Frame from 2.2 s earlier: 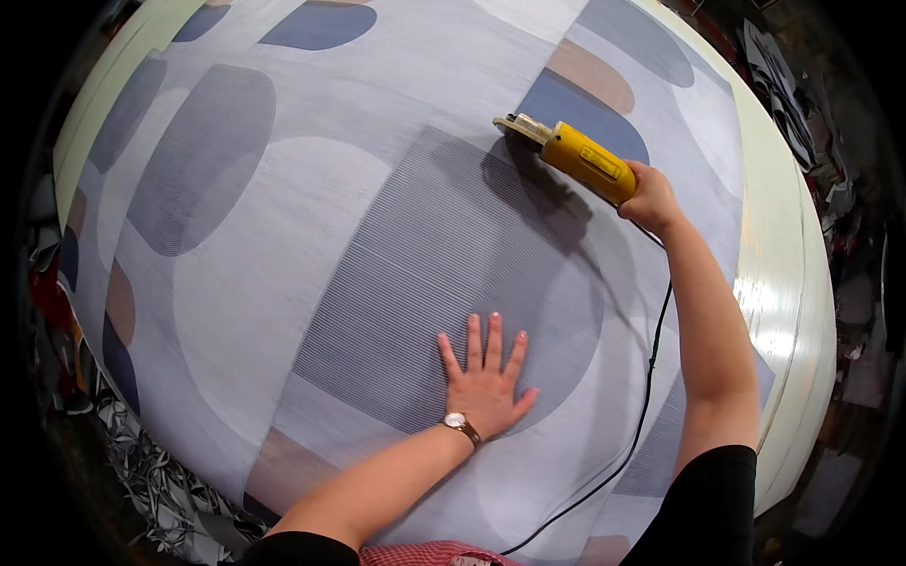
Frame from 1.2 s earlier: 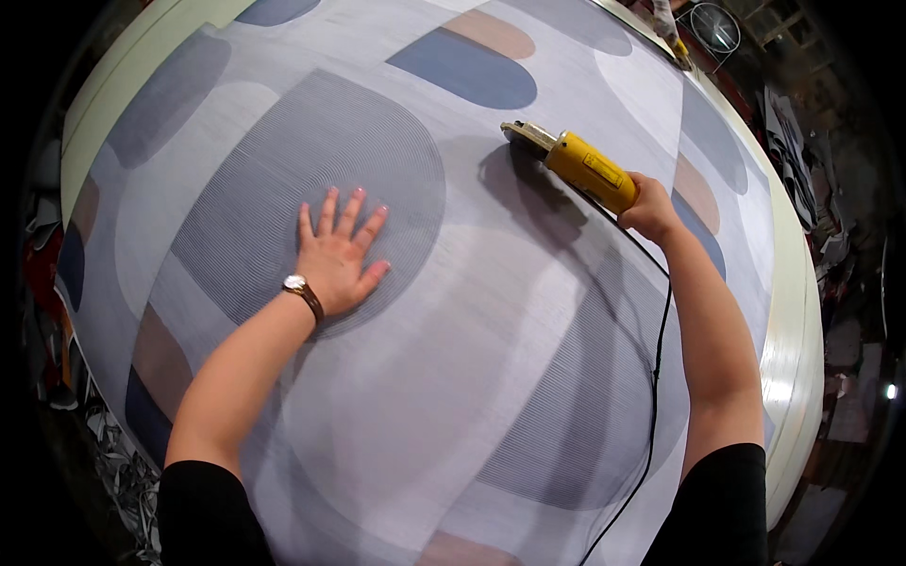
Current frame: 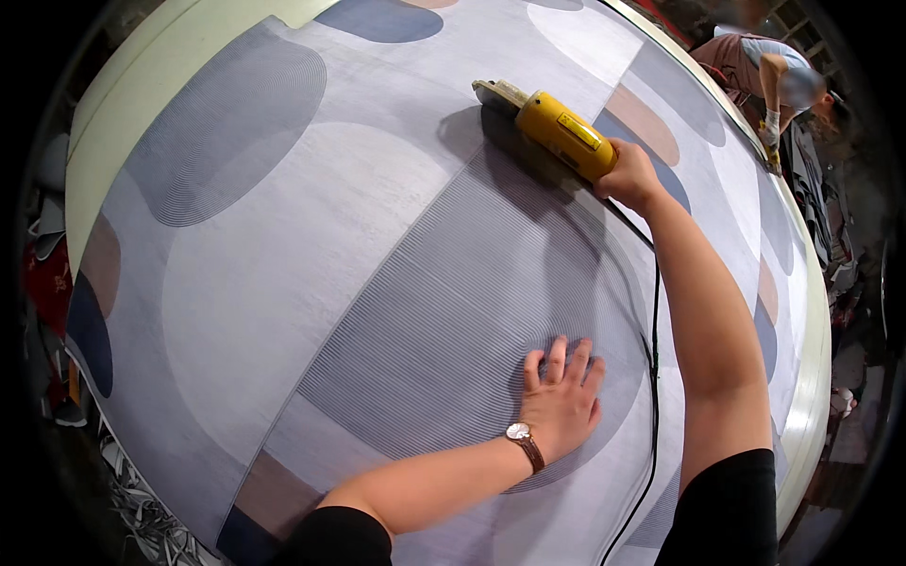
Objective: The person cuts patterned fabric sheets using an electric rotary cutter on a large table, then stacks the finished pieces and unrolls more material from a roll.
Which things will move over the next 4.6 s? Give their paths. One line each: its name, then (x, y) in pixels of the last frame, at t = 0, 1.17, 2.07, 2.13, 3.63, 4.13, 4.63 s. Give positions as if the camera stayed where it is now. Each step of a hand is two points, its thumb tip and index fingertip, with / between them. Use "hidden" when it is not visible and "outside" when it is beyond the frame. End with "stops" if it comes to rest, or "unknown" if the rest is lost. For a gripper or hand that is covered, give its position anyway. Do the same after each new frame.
yellow electric rotary cutter: (552, 130) (512, 93) (598, 179) (627, 208) (747, 528) (760, 509) (769, 505)
long grey patterned fabric sheet: (609, 488) (609, 488) (620, 425) (642, 420) (790, 449) (774, 439) (800, 451)
left hand: (596, 401)/(599, 362) (569, 388)/(579, 344) (555, 312)/(561, 301) (545, 301)/(551, 290) (725, 475)/(734, 435) (721, 457)/(724, 429) (739, 469)/(741, 452)
right hand: (602, 187)/(595, 153) (567, 144)/(559, 115) (593, 224)/(569, 201) (623, 267)/(599, 243) (737, 547)/(738, 535) (755, 530)/(753, 519) (764, 526)/(761, 517)

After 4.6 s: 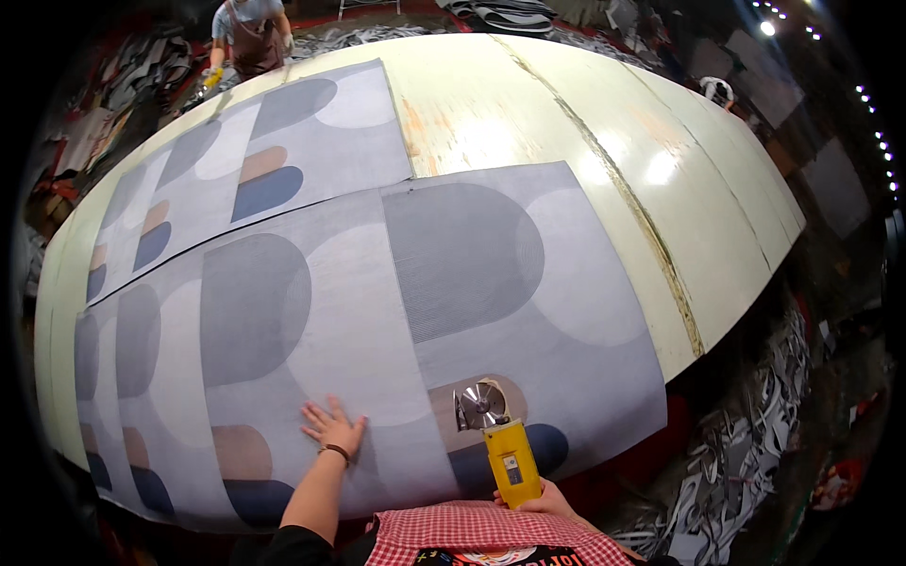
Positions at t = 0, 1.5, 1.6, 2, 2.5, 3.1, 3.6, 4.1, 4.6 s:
yellow electric rotary cutter: (507, 450) (625, 480) (628, 474) (676, 401) (650, 418) (525, 515) (424, 532) (401, 519) (370, 526)
long grey patterned fabric sheet: (255, 368) (197, 361) stops
left hand: (361, 420)/(325, 399) (517, 539)/(501, 536) (518, 533)/(500, 530) (579, 464)/(571, 465) (579, 470)/(573, 463) (452, 558)/(451, 553) (344, 535)/(340, 528) (339, 514)/(346, 516) (336, 524)/(340, 528)
right hand: (514, 507)/(507, 481) (664, 497)/(637, 488) (672, 489)/(647, 478) (713, 418)/(692, 409) (687, 429)/(672, 415) (577, 521)/(560, 505) (473, 554)/(464, 534) (438, 539)/(431, 517) (403, 544)/(394, 524)

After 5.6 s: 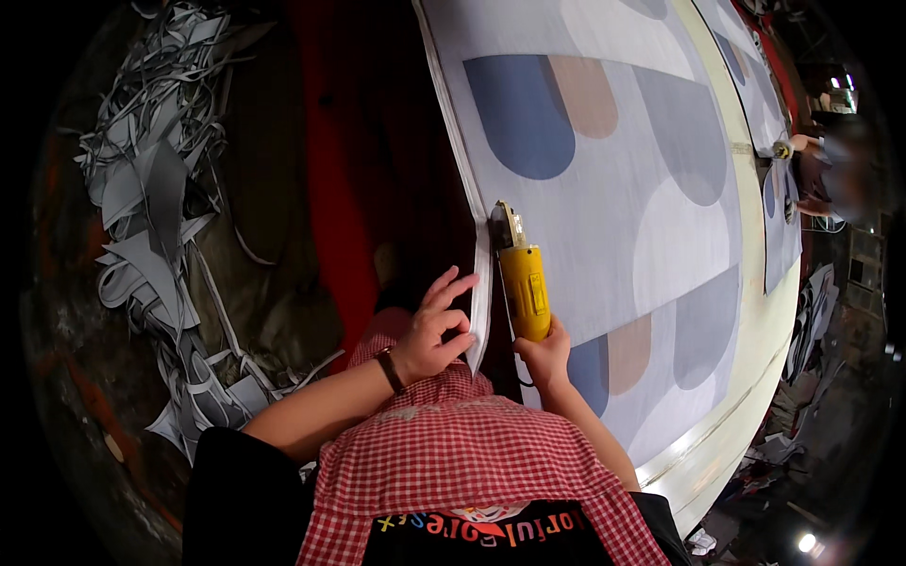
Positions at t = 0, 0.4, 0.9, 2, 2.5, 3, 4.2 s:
yellow electric rotary cutter: (521, 276) (511, 223) (491, 149) (449, 16) outside outside outside
thin white fabric edge strip: (481, 269) (424, 175) (380, 144) (420, 13) outside outside outside
left hand: (471, 336)/(461, 335) (367, 269)/(374, 276) (297, 141)/(305, 150) (420, 59)/(426, 56) outside outside outside
right hand: (518, 341)/(530, 321) (506, 285)/(519, 266) (486, 207)/(502, 191) (448, 44)/(458, 39) outside outside outside

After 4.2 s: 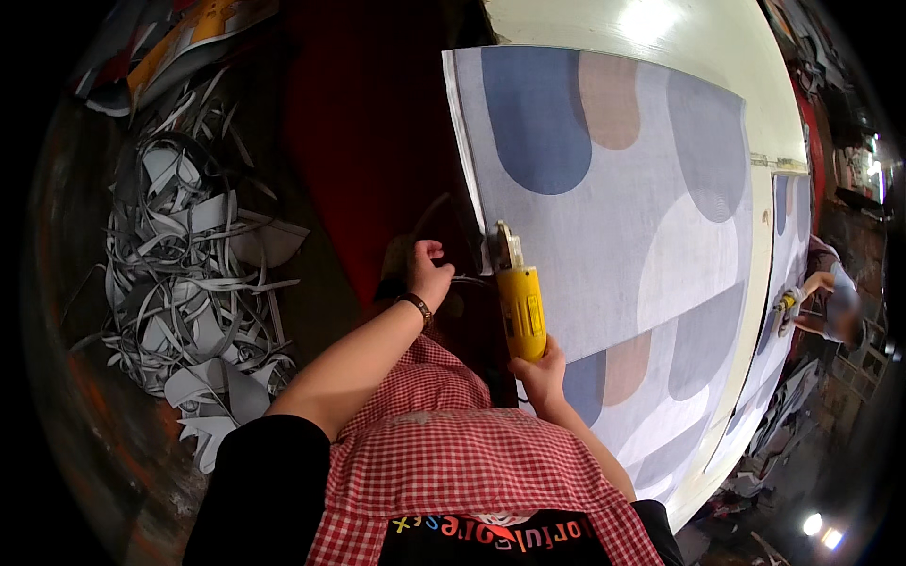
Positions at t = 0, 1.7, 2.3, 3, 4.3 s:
yellow electric rotary cutter: (520, 297) (516, 296) (512, 249) (504, 188) (532, 183)
thin white fabric edge strip: (481, 248) (471, 243) (468, 227) (460, 197) (177, 216)
left hand: (448, 268)/(440, 245) (457, 265)/(451, 266) (451, 273)/(445, 273) (443, 282)/(438, 281) (92, 260)/(91, 265)
right hand: (514, 359)/(526, 339) (509, 357)/(526, 333) (502, 313)/(520, 289) (492, 254)/(509, 237) (520, 265)/(516, 232)

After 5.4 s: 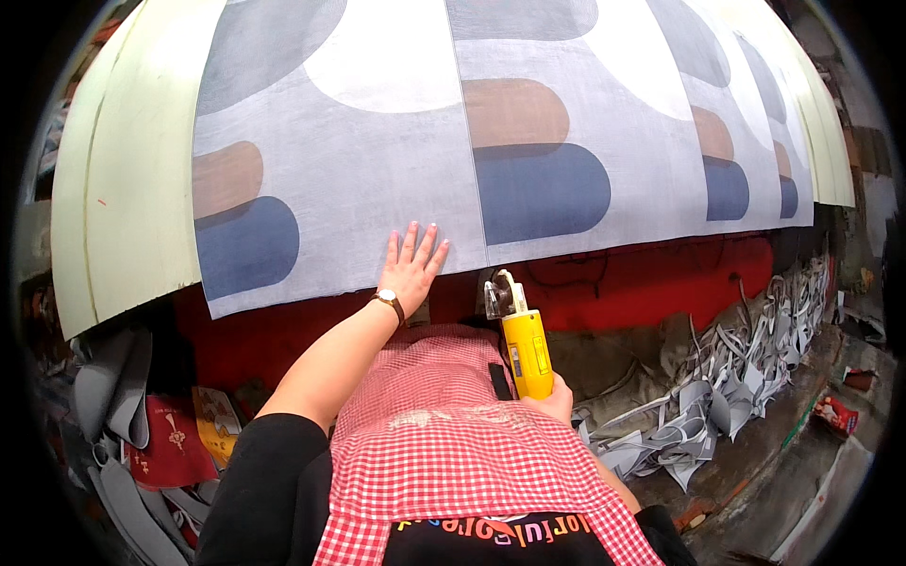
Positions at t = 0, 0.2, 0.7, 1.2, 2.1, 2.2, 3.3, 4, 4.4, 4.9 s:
yellow electric rotary cutter: (524, 340) (519, 332) (518, 298) (509, 238) (486, 94) (484, 87) outside outside (663, 186) (713, 292)
left hand: (420, 272)/(446, 241) (423, 273)/(447, 242) (431, 282)/(444, 241) (381, 158)/(325, 128) (388, 178)/(325, 135) (387, 177)/(325, 136) (390, 183)/(325, 151) (389, 187)/(323, 151) (440, 152)/(412, 117) (634, 257)/(657, 213)
right hand: (521, 394)/(535, 372) (513, 388)/(530, 364) (508, 355)/(524, 331) (500, 296)/(518, 274) (478, 142)/(491, 132) (476, 131)/(489, 122) outside (474, 14)/(467, 10) (678, 241)/(657, 214) (715, 333)/(714, 317)

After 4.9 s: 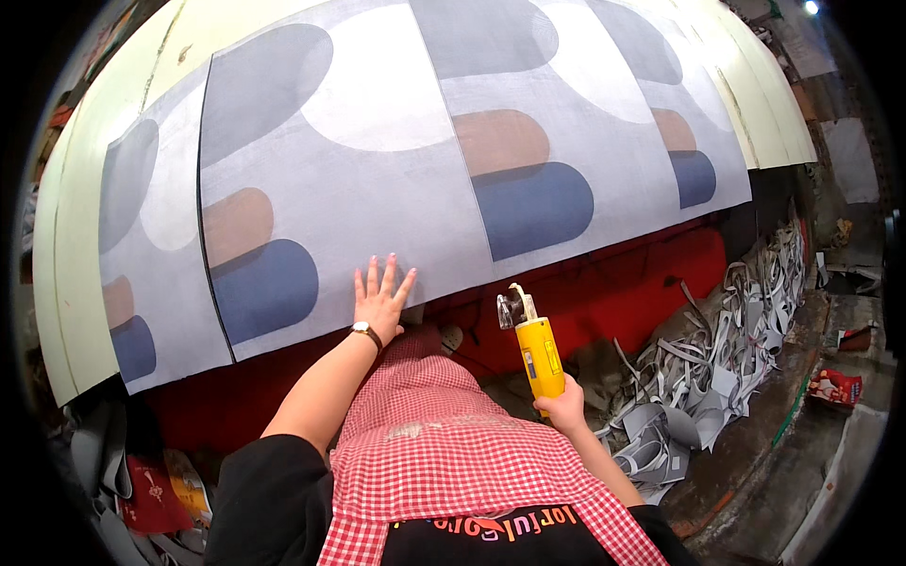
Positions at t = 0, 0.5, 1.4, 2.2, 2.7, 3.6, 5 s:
yellow electric rotary cutter: (535, 347) (529, 335) (500, 223) (464, 110) (441, 50) outside (691, 281)
left hand: (399, 326)/(414, 271) (401, 301)/(435, 272) (415, 309)/(425, 261) (394, 145)/(338, 110) (396, 145)/(338, 113) (395, 153)/(335, 123) (627, 255)/(606, 251)
right hand: (536, 401)/(543, 377) (531, 383)/(542, 359) (502, 278)/(513, 258) (462, 149)/(473, 138) (437, 83)/(447, 78) (419, 15)/(419, 16) (695, 317)/(694, 304)

